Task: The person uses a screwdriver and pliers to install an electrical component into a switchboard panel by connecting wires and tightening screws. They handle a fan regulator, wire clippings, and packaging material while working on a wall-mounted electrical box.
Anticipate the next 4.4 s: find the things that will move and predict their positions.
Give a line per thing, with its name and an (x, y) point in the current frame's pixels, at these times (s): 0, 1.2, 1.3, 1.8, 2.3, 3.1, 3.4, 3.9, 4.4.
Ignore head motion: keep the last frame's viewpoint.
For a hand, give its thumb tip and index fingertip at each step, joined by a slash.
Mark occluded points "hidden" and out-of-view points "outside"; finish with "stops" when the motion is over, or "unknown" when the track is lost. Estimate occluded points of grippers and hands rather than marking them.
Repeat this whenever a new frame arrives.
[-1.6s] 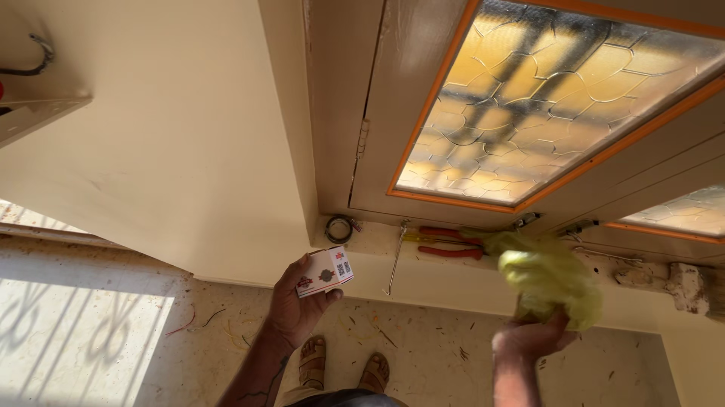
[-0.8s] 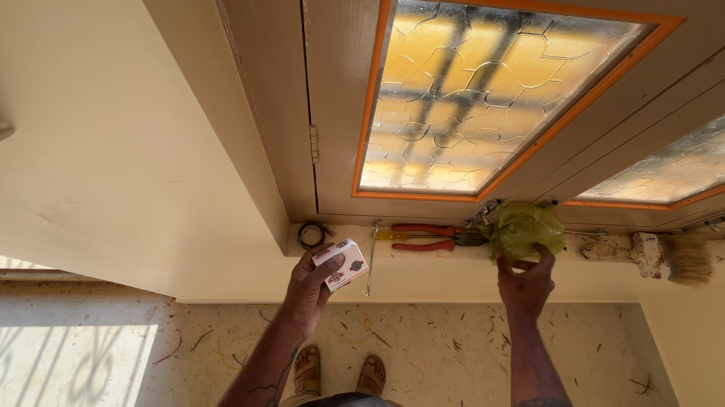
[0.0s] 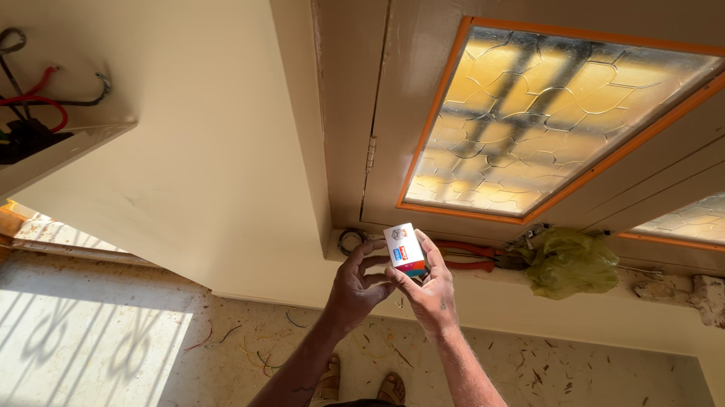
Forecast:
small printed cardboard box: (404, 249) (400, 264) (401, 260) (402, 239) (400, 246) (398, 238) (387, 239) (386, 252) (383, 259)
left hand: (394, 281)/(387, 240) (385, 271)/(378, 231) (378, 265)/(379, 228) (389, 239)/(389, 212) (393, 249)/(389, 220) (386, 243)/(391, 211) (375, 243)/(382, 217) (377, 253)/(377, 221) (375, 274)/(376, 239)
right hand: (386, 273)/(413, 233) (415, 249)/(404, 234) (415, 247)/(403, 232) (418, 224)/(402, 223) (412, 232)/(401, 232) (416, 227)/(402, 224) (414, 230)/(402, 219) (409, 236)/(393, 227) (401, 245)/(390, 235)

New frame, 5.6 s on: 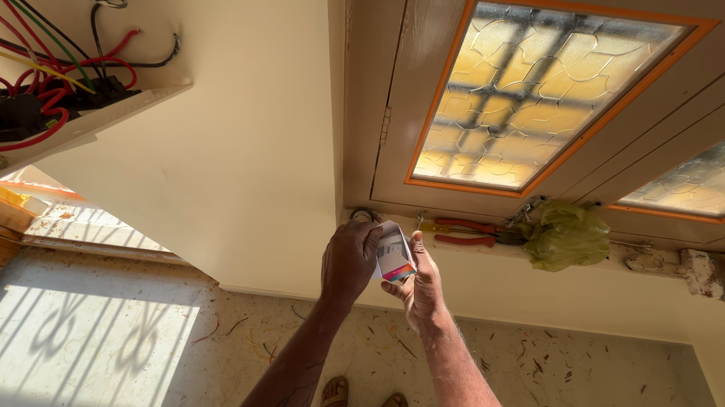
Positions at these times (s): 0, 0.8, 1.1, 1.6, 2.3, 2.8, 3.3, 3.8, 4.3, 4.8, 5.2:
small printed cardboard box: (393, 252) (350, 239) (349, 244) (351, 263) (344, 249) (356, 249) (365, 257) (397, 267) (311, 309) hidden hidden
white fan regulator: hidden (358, 247) (354, 247) (343, 264) hidden hidden hidden (352, 248) (367, 228) (358, 237) (362, 233)
white plastic wrapper with label: hidden hidden hidden hidden hidden hidden hidden (352, 248) (367, 228) (358, 237) (362, 233)
left hand: (380, 227)/(377, 226) (345, 213)/(346, 222) (343, 215)/(346, 232) (355, 219)/(352, 216) (336, 225)/(368, 236) (350, 233)/(377, 239) (352, 234)/(367, 235) (336, 233)/(349, 228) (357, 226)/(368, 208) (356, 216)/(365, 221) (356, 211)/(369, 216)
right hand: (419, 236)/(394, 242) (355, 269)/(373, 238) (350, 269)/(367, 239) (336, 289)/(357, 244) (321, 260)/(363, 219) (341, 265)/(374, 221) (363, 276)/(393, 235) (390, 285)/(420, 244) (364, 247)/(387, 222) (418, 235)/(419, 222) (424, 231)/(425, 210)

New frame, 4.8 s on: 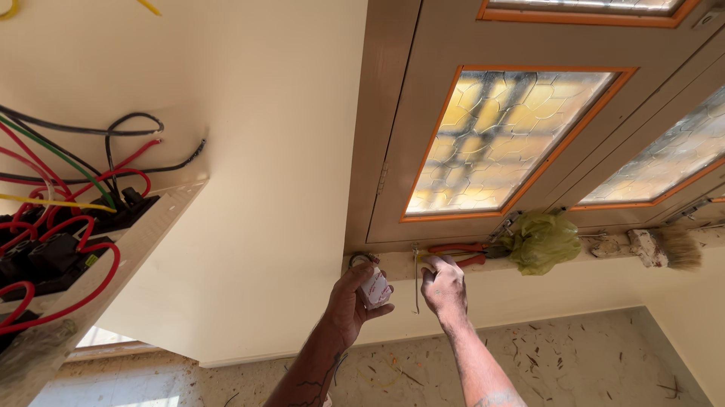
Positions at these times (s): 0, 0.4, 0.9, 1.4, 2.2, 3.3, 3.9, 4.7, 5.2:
white fan regulator: (374, 288) (376, 283) (377, 279) (380, 268) (377, 272) stops
yellow screwdriver: (423, 258) (423, 258) (422, 255) (428, 257) (413, 292) (401, 313) (391, 304) (383, 299) (406, 281)
white plastic wrapper with label: (374, 288) (376, 283) (377, 279) (380, 268) (377, 272) stops
metal window hook: (416, 282) (416, 282) (406, 260) (410, 267) stops
left hand: (368, 268)/(376, 270) (367, 263)/(378, 264) (365, 257)/(378, 261) (367, 253)/(374, 252) (350, 242)/(373, 258) (372, 255)/(369, 257) (370, 259)/(368, 260) stops
right hand: (424, 271)/(421, 258) (427, 266)/(423, 245) (429, 261)/(420, 247) (440, 271)/(443, 271) (411, 300)/(413, 281) (405, 323)/(403, 312) (391, 315)/(389, 299) (386, 316)/(388, 296) (403, 292)/(405, 276)

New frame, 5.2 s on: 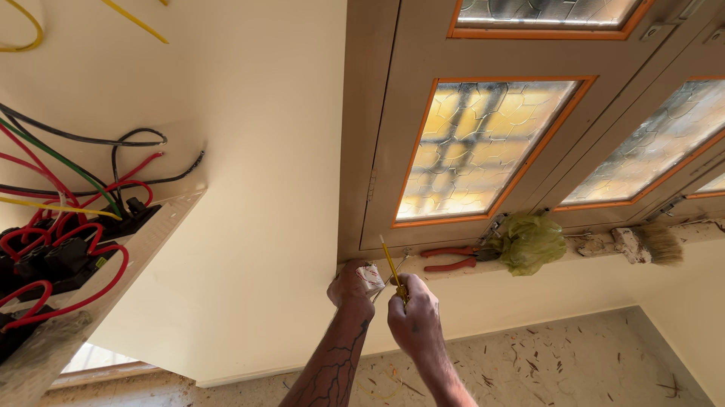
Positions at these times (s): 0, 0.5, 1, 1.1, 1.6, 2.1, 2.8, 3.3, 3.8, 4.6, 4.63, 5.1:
white fan regulator: (369, 279) (386, 262) (381, 264) (377, 267) (376, 270) (377, 277) (376, 286) (385, 289) (389, 299) (392, 293) (391, 294) (385, 289)
yellow screwdriver: (397, 279) (386, 291) (402, 294) (397, 297) (388, 300) (384, 298) (404, 296) (430, 299) (415, 290) (424, 283) (428, 284) (416, 311)
white plastic wrapper with label: (369, 279) (386, 262) (381, 264) (377, 267) (376, 270) (377, 277) (376, 286) (385, 289) (391, 296) (402, 290) (404, 289) (410, 291)
left hand: (360, 259)/(356, 263) (365, 253)/(391, 256) (357, 243)/(374, 250) (361, 245)/(367, 249) (361, 244)/(366, 251) (363, 254)/(363, 261) (373, 260)/(369, 263) (374, 264)/(372, 270) (382, 274)/(381, 283) (388, 276)/(395, 291) (389, 277)/(396, 290) (387, 285)/(390, 284)
right hand: (396, 292)/(397, 277) (383, 297)/(383, 278) (406, 299)/(408, 301) (403, 301)/(403, 300) (389, 308)/(388, 296) (386, 316)/(387, 294) (415, 303)/(407, 295) (398, 309)/(410, 300) (402, 292)/(403, 291) (415, 288)/(410, 294) (417, 288)/(411, 293) (403, 296)/(405, 300)

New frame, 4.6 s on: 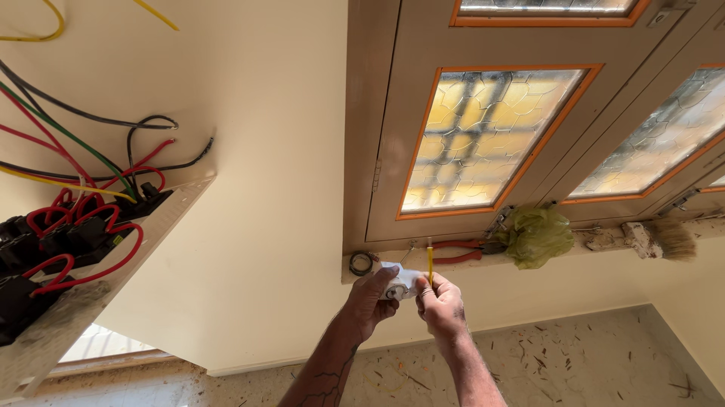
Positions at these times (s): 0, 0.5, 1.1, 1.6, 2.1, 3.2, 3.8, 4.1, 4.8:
white fan regulator: (394, 284) (388, 279) (397, 295) (387, 289) (382, 282) (390, 296) (392, 294) (386, 289) (376, 288)
yellow screwdriver: (431, 275) (419, 302) (425, 277) (419, 308) (410, 285) (428, 307) (428, 305) (441, 309) (426, 289)
white plastic wrapper with label: (407, 279) (413, 282) (418, 280) (406, 275) (389, 270) (429, 266) (431, 272) (436, 278) (396, 268)
left hand: (392, 267)/(399, 280) (390, 275)/(393, 274) (392, 269)/(401, 284) (366, 269)/(389, 271) (369, 256)/(379, 267) (395, 273)/(398, 281) (381, 264)/(395, 276) (367, 264)/(388, 271) (360, 264)/(380, 274)
right hand: (420, 279)/(414, 284) (405, 286)/(408, 291) (421, 274)/(417, 290) (418, 275)/(411, 281) (393, 282)/(394, 274) (424, 274)/(417, 286) (436, 272)/(428, 286) (456, 277)/(444, 288) (407, 281)/(413, 275)

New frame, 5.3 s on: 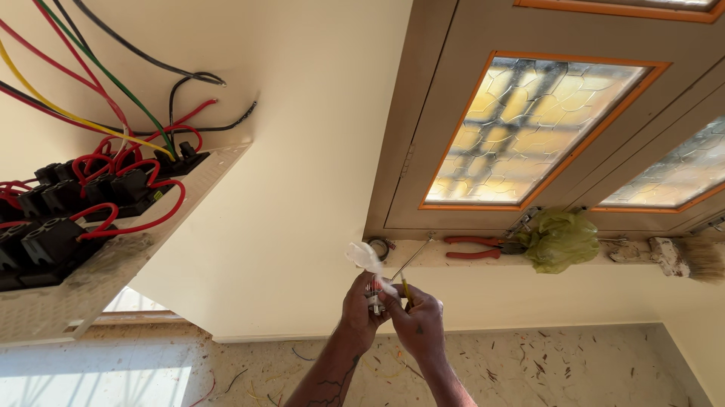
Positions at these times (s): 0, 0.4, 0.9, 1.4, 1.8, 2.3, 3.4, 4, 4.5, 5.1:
white fan regulator: (375, 297) (373, 293) (374, 288) (366, 285) (364, 284) (384, 313) (391, 313) stops
yellow screwdriver: (407, 295) (417, 308) (414, 310) (420, 312) (424, 311) (426, 305) (433, 298) (427, 301) (430, 292) (432, 293)
white plastic wrapper with label: (368, 262) (384, 258) (401, 272) (400, 270) (421, 267) (411, 275) (404, 279) stops
left hand: (366, 273)/(382, 282) (357, 270)/(379, 277) (358, 267)/(389, 273) (353, 261)/(376, 272) (350, 261)/(372, 270) (391, 282)/(397, 292) (397, 285)/(401, 288) (398, 291)/(403, 294) stops
right hand: (382, 295)/(387, 292) (396, 283)/(393, 291) (391, 300)/(394, 275) (402, 284)/(396, 287) (400, 290)/(408, 281) (413, 285)/(408, 293) (414, 277)/(411, 272) (408, 284)/(408, 267) (413, 286)/(414, 266) (411, 285)/(414, 269)

